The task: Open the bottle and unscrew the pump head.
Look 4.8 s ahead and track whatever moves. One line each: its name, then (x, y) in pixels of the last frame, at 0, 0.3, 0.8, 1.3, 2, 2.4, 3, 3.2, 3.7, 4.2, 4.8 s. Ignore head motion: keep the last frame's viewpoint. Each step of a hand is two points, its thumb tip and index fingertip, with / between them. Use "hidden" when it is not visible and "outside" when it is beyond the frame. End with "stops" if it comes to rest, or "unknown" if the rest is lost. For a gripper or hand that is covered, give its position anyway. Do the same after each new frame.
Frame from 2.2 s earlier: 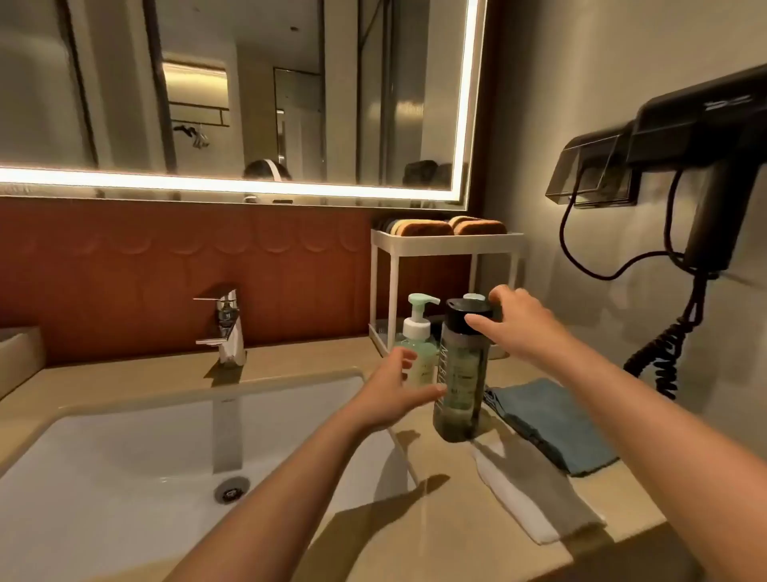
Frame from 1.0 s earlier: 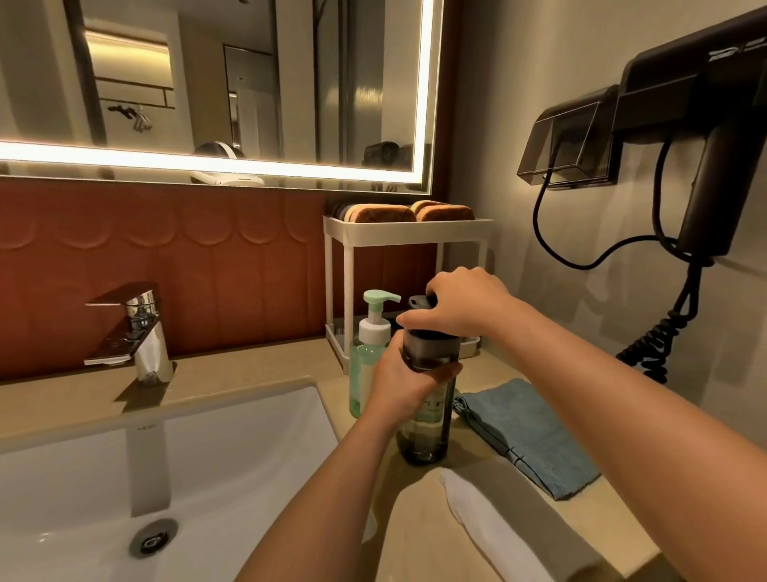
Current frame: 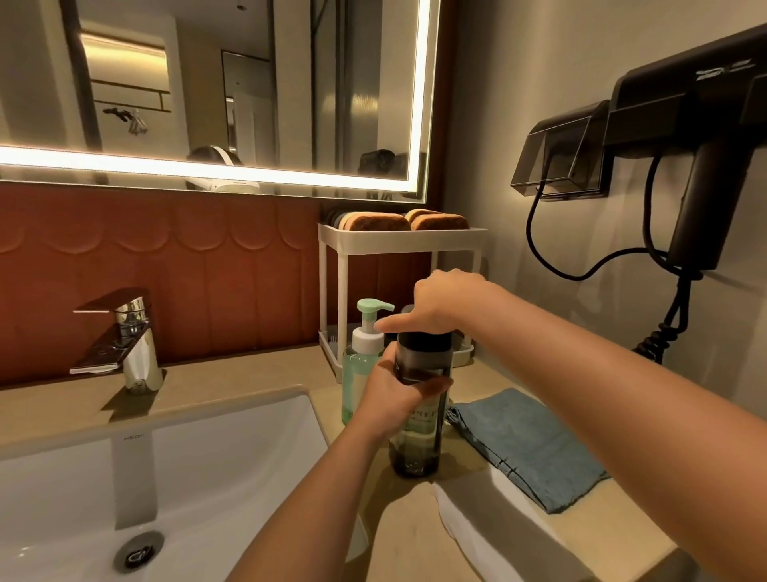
dark translucent water bottle: (419, 414) (419, 413) (418, 413) (419, 414) (420, 410) (419, 395) (425, 392) (401, 396) stops
black bottle cap: (424, 334) (423, 327) (425, 330) (425, 326) (422, 313) (479, 306) (514, 433) (516, 434) (519, 445) stops
mint green soap bottle: (356, 384) (356, 384) (356, 384) (356, 384) (356, 384) (356, 384) (356, 384) (356, 384) (356, 384) (348, 389) (328, 495)
mint and white pump head: (368, 329) (368, 329) (368, 329) (368, 329) (368, 329) (368, 329) (368, 329) (368, 329) (368, 329) (354, 331) (338, 389)
left hand: (452, 381)/(427, 341) (451, 381)/(428, 344) (452, 381)/(429, 342) (451, 381)/(426, 341) (447, 382)/(425, 343) (445, 368)/(406, 332) (432, 357)/(380, 332) (401, 343)/(363, 329) (364, 343)/(345, 319) (355, 368)/(329, 340) (371, 459)/(346, 394)
right hand: (372, 325)/(420, 309) (409, 337)/(388, 307) (395, 328)/(396, 311) (396, 332)/(398, 305) (423, 336)/(392, 301) (451, 330)/(454, 277) (492, 439)/(528, 430) (488, 438)/(520, 412) (367, 290)/(371, 269) (342, 310)/(341, 301) (322, 360)/(313, 343)

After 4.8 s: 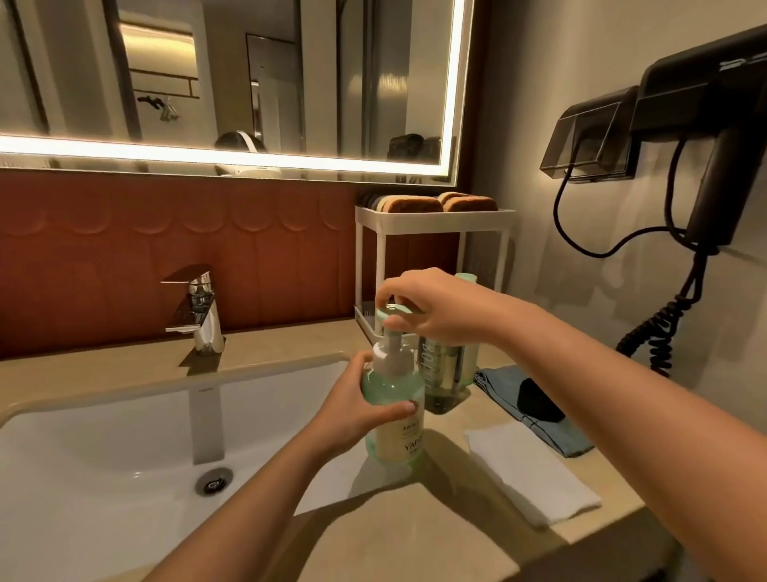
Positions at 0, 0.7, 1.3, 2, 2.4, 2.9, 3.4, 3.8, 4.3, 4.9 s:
mint green soap bottle: (395, 414) (431, 484) (430, 486) (436, 489) (435, 486) (443, 484) (446, 488) (441, 489) (442, 488) (453, 489)
mint and white pump head: (393, 343) (427, 370) (431, 375) (437, 380) (438, 377) (447, 378) (449, 382) (446, 388) (448, 384) (454, 378)
left hand: (418, 402)/(394, 353) (454, 459)/(420, 391) (457, 468)/(437, 397) (465, 478)/(437, 399) (463, 471)/(440, 405) (487, 472)/(438, 400) (478, 484)/(447, 407) (472, 491)/(446, 409) (468, 494)/(448, 411) (484, 473)/(446, 389)
right hand: (380, 319)/(370, 307) (414, 405)/(425, 363) (415, 404)/(408, 371) (397, 418)/(403, 400) (410, 428)/(406, 407) (394, 401)/(414, 380) (419, 428)/(412, 407) (452, 418)/(435, 365) (421, 429)/(423, 361) (411, 417)/(445, 368)

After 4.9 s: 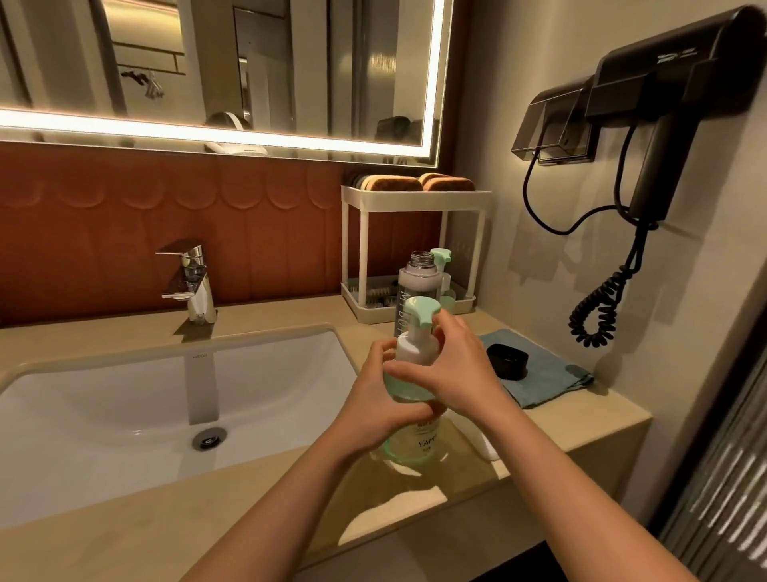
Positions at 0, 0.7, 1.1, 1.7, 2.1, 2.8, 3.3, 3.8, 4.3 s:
mint green soap bottle: (412, 415) (416, 415) (416, 414) (414, 406) (405, 386) (380, 339) (377, 323) stops
mint and white pump head: (418, 330) (422, 328) (437, 305) (498, 291) (530, 301) (472, 336) (461, 343) (443, 360) (443, 360)
left hand: (442, 408)/(414, 342) (447, 400)/(417, 345) (447, 401)/(413, 346) (446, 392)/(410, 341) (431, 366)/(398, 329) (394, 321)/(363, 299) (386, 305)/(355, 284) (383, 298)/(355, 282) (383, 293)/(361, 280)
right hand: (381, 362)/(412, 322) (382, 362)/(408, 324) (410, 330)/(418, 298) (478, 293)/(476, 294) (518, 292)/(511, 298) (453, 347)/(471, 347) (457, 355)/(468, 343) (450, 283)/(460, 267) (437, 273)/(444, 262)

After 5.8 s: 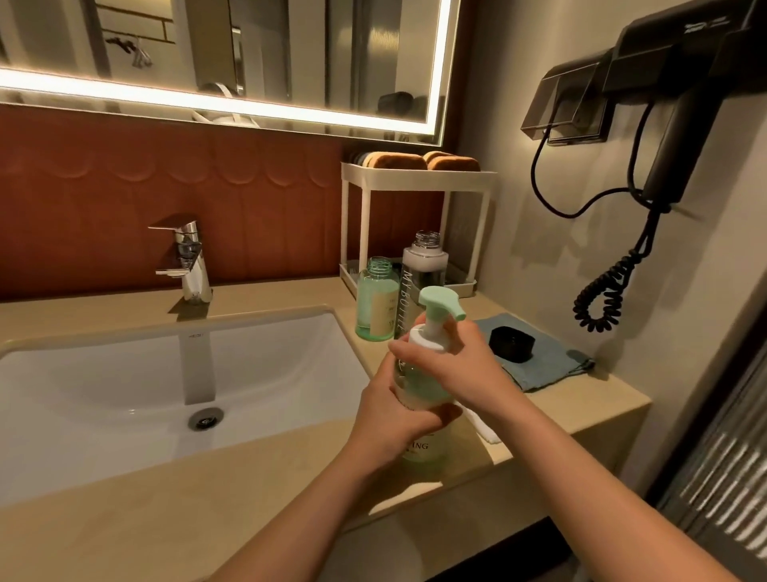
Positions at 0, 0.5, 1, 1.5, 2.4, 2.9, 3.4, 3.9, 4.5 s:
mint green soap bottle: (424, 406) (425, 406) (427, 415) (427, 417) (427, 417) (426, 416) (427, 411) (428, 405) (390, 367)
mint and white pump head: (434, 323) (436, 322) (439, 328) (439, 327) (441, 327) (443, 325) (463, 295) (536, 270) (551, 289)
left hand: (461, 412)/(423, 343) (455, 416)/(431, 357) (457, 422)/(435, 363) (456, 423)/(438, 362) (460, 420)/(437, 361) (456, 425)/(437, 365) (461, 424)/(436, 362) (464, 426)/(433, 356) (420, 363)/(385, 313)
right hand: (392, 342)/(408, 317) (398, 357)/(400, 339) (448, 359)/(421, 321) (425, 375)/(411, 311) (420, 378)/(422, 310) (405, 362)/(425, 309) (447, 335)/(438, 289) (531, 288)/(505, 265) (542, 283)/(531, 282)

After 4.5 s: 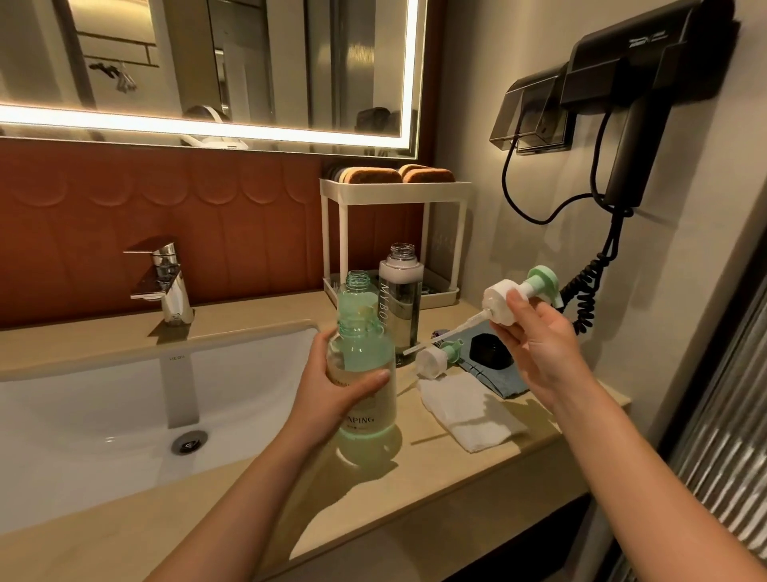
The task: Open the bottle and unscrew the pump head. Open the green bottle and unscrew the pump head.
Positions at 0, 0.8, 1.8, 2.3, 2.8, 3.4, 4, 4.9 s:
mint green soap bottle: (363, 382) (370, 334) (370, 331) (372, 324) (372, 324) hidden hidden hidden
mint and white pump head: (515, 296) (457, 361) (441, 350) (440, 361) hidden hidden hidden hidden
left hand: (390, 376)/(356, 327) (392, 328)/(356, 295) (376, 319)/(334, 303) (282, 381)/(284, 384) outside outside outside outside
right hand: (509, 291)/(500, 290) (444, 347)/(469, 358) (436, 335)/(446, 349) (310, 383)/(310, 382) outside outside outside outside

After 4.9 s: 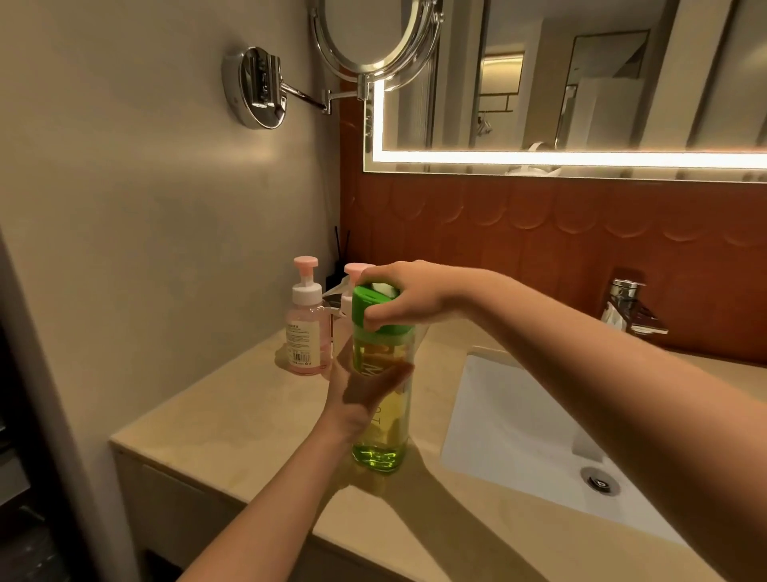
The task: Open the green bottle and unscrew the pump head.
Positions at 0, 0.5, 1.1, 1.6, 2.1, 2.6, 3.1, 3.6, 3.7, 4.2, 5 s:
lime green water bottle: (382, 402) (383, 401) (382, 399) (384, 398) (393, 385) (409, 341) (412, 327) (415, 323) (407, 331) stops
green bottle cap: (380, 310) (388, 308) (387, 309) (389, 305) (402, 272) (484, 298) (436, 387) (410, 400) stops
pink pump soap bottle: (348, 314) (348, 314) (348, 314) (348, 314) (348, 314) (348, 314) (348, 314) (348, 314) (348, 314) (348, 314) (341, 364)
left hand: (422, 367)/(391, 325) (423, 372)/(389, 328) (421, 370)/(390, 328) (422, 362)/(395, 329) (431, 361)/(395, 333) (432, 320)/(394, 296) (429, 316)/(388, 290) (421, 321)/(388, 288) (409, 318)/(391, 291) (341, 331)/(335, 324) (368, 375)/(331, 326)
right hand: (354, 317)/(346, 290) (351, 315)/(368, 293) (347, 309)/(369, 293) (352, 315)/(360, 286) (377, 294)/(380, 250) (454, 292)/(471, 276) (418, 373)/(433, 371) (400, 383)/(424, 368) (412, 355)/(424, 346) (340, 265)/(343, 239) (322, 296)/(323, 285)

